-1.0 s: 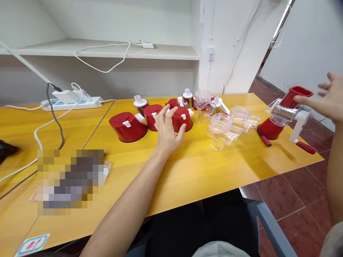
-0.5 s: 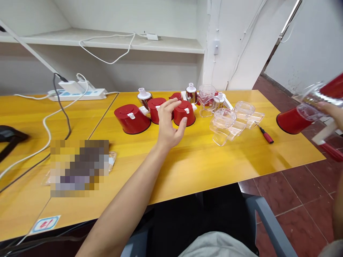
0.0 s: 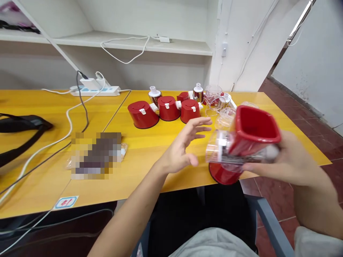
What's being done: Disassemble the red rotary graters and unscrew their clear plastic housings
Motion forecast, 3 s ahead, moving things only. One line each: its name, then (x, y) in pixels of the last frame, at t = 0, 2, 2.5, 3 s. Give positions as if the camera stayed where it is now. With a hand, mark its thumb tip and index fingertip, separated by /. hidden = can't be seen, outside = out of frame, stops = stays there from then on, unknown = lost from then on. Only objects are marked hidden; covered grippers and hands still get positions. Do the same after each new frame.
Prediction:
red food pusher: (254, 131) hidden (247, 82) (246, 101)
clear plastic grater housing: (236, 148) (165, 138) (165, 137) (171, 133)
metal grating drum: (238, 151) (169, 146) (170, 145) (174, 142)
red grater base: (225, 171) (175, 168) (178, 165) (183, 161)
white crank with red grip: hidden (201, 146) (202, 146) (206, 141)
left hand: (199, 165)/(209, 119) (164, 168)/(158, 132) (163, 165)/(157, 132) (169, 164)/(160, 130)
right hand: (246, 173)/(244, 138) (170, 112)/(165, 100) (244, 77)/(249, 76) (242, 102)/(244, 98)

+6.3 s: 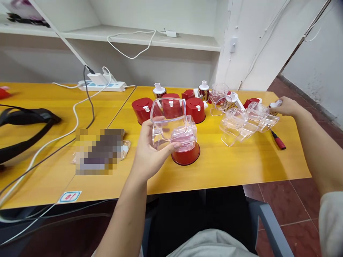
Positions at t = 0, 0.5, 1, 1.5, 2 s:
clear plastic grater housing: (173, 127) (158, 130) (178, 142) (157, 128) (216, 131)
metal grating drum: (249, 126) (276, 107) stops
red grater base: (186, 153) (199, 167) (189, 172) (187, 165) (186, 167)
left hand: (182, 143)/(164, 120) (145, 155)/(159, 122) (170, 164)/(173, 128) (161, 147)/(146, 121) (204, 144)/(212, 127)

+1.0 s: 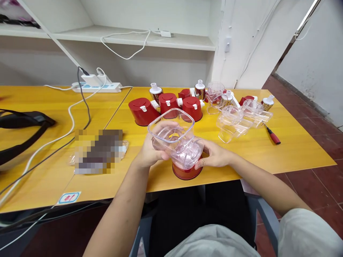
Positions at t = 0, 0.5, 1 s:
clear plastic grater housing: (176, 139) (155, 126) (211, 127)
red grater base: (187, 168) (185, 161) (184, 161)
left hand: (169, 160)/(171, 126) (159, 144)/(144, 120) (200, 138)/(208, 123)
right hand: (193, 173)/(181, 139) (186, 171)/(185, 133) (226, 175)/(252, 117)

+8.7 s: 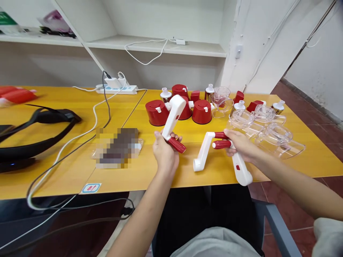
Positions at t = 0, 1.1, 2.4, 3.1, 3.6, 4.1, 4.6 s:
white crank with red grip: (240, 166) (224, 144) stops
white crank with red grip: (173, 118) (176, 147) (193, 162) (191, 161) (191, 160) (187, 153) (183, 151)
left hand: (152, 125)/(167, 131) (192, 179)/(195, 147) (195, 157)/(197, 154) (196, 156)/(195, 156) (196, 155)/(194, 153) (197, 159)/(190, 151) (194, 154)/(187, 146)
right hand: (218, 127)/(218, 138) (199, 129)/(200, 126) (191, 145)/(196, 149) (193, 145)/(193, 149) (193, 145)/(192, 149) (192, 147)/(183, 135) (190, 147)/(183, 131)

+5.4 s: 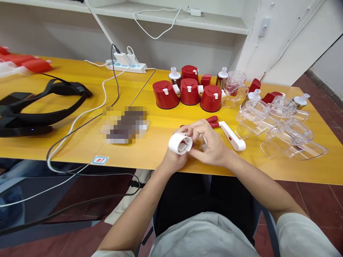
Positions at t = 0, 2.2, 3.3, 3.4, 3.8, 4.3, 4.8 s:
white crank with red grip: (180, 143) (181, 156) (181, 155) (187, 154) (170, 128) (168, 139) (168, 135)
white crank cover strip: hidden hidden hidden hidden (177, 132) (184, 124) (174, 125)
left hand: (194, 142)/(191, 131) (187, 144)/(188, 154) (192, 143)/(193, 147) (184, 136)/(194, 142) (177, 129)/(178, 121) (171, 129)/(175, 126) (173, 128)/(168, 136)
right hand: (188, 147)/(192, 141) (190, 149)/(190, 139) (196, 144)/(196, 146) (199, 141)/(198, 142) (185, 131)/(187, 129) (191, 128)/(190, 128) (206, 127)/(194, 114)

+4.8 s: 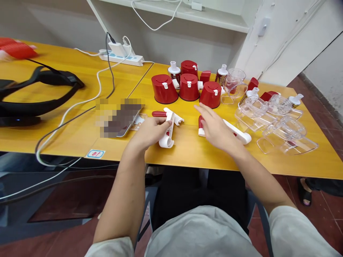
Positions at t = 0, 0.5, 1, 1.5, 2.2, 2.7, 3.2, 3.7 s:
white crank with red grip: (168, 129) (163, 119) stops
white crank with red grip: (203, 131) (212, 134) (201, 135) (205, 146) (200, 141) (198, 140) (200, 141) (199, 144)
left hand: (172, 123)/(168, 131) (168, 111)/(163, 112) (207, 134)/(209, 135) (211, 139)/(206, 148) (204, 136)/(205, 141) (204, 141)/(202, 135) (207, 145)/(204, 136) (208, 150)/(206, 139)
right hand: (205, 122)/(194, 109) (218, 145)/(214, 132) (213, 151)/(207, 142) (211, 159)/(207, 164) (208, 157)/(204, 151) (208, 155)/(198, 146) (210, 155)/(201, 145) (210, 154)/(202, 146)

